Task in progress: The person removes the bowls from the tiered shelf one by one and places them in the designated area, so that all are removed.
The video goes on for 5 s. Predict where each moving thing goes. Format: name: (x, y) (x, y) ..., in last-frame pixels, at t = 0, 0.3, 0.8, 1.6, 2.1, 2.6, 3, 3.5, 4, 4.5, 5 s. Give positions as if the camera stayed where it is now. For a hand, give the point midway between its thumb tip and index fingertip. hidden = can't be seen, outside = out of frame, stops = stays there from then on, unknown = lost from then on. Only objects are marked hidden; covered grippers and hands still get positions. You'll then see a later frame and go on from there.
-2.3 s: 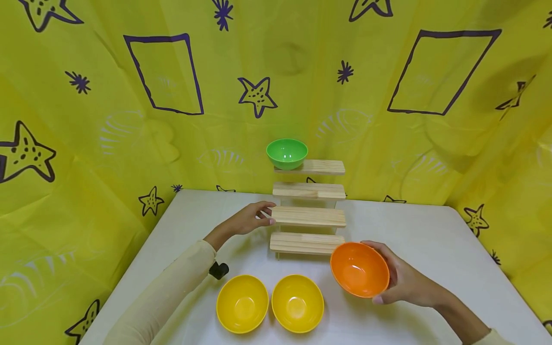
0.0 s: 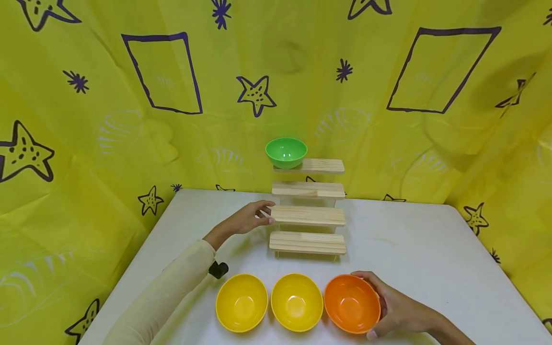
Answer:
right hand: (362, 302) (362, 303) (364, 303) (372, 297) (380, 259) (361, 219) (345, 200) (333, 175) (320, 161) (309, 157) (299, 153)

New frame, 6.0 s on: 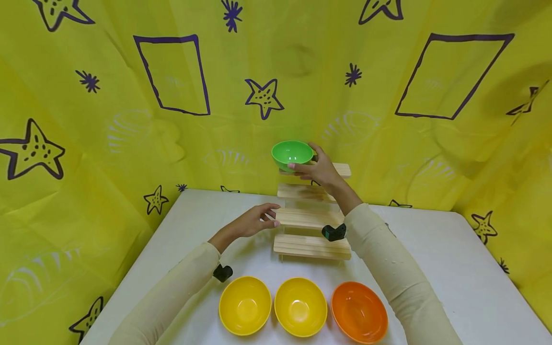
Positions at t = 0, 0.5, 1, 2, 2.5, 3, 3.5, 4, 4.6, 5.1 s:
green plastic bowl: (292, 155) (292, 155) (291, 157) (298, 163) (312, 169) (318, 179) (328, 190) (336, 199) (345, 208) (354, 217)
right hand: (304, 153) (302, 154) (303, 156) (311, 163) (326, 169) (331, 181) (339, 191) (348, 199) (358, 209) (367, 217)

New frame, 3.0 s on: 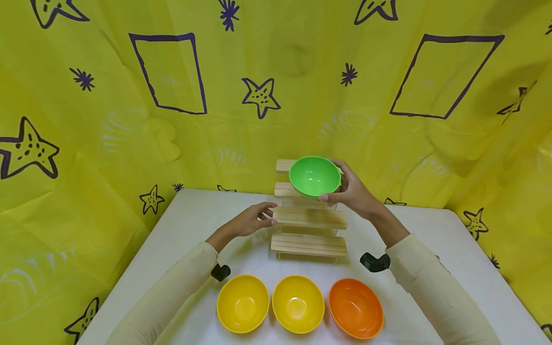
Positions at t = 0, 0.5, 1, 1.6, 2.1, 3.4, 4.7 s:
green plastic bowl: (315, 177) (324, 188) (333, 197) (342, 206) (350, 214) (378, 247) (404, 283)
right hand: (327, 179) (336, 189) (345, 197) (354, 206) (363, 215) (392, 247) (419, 283)

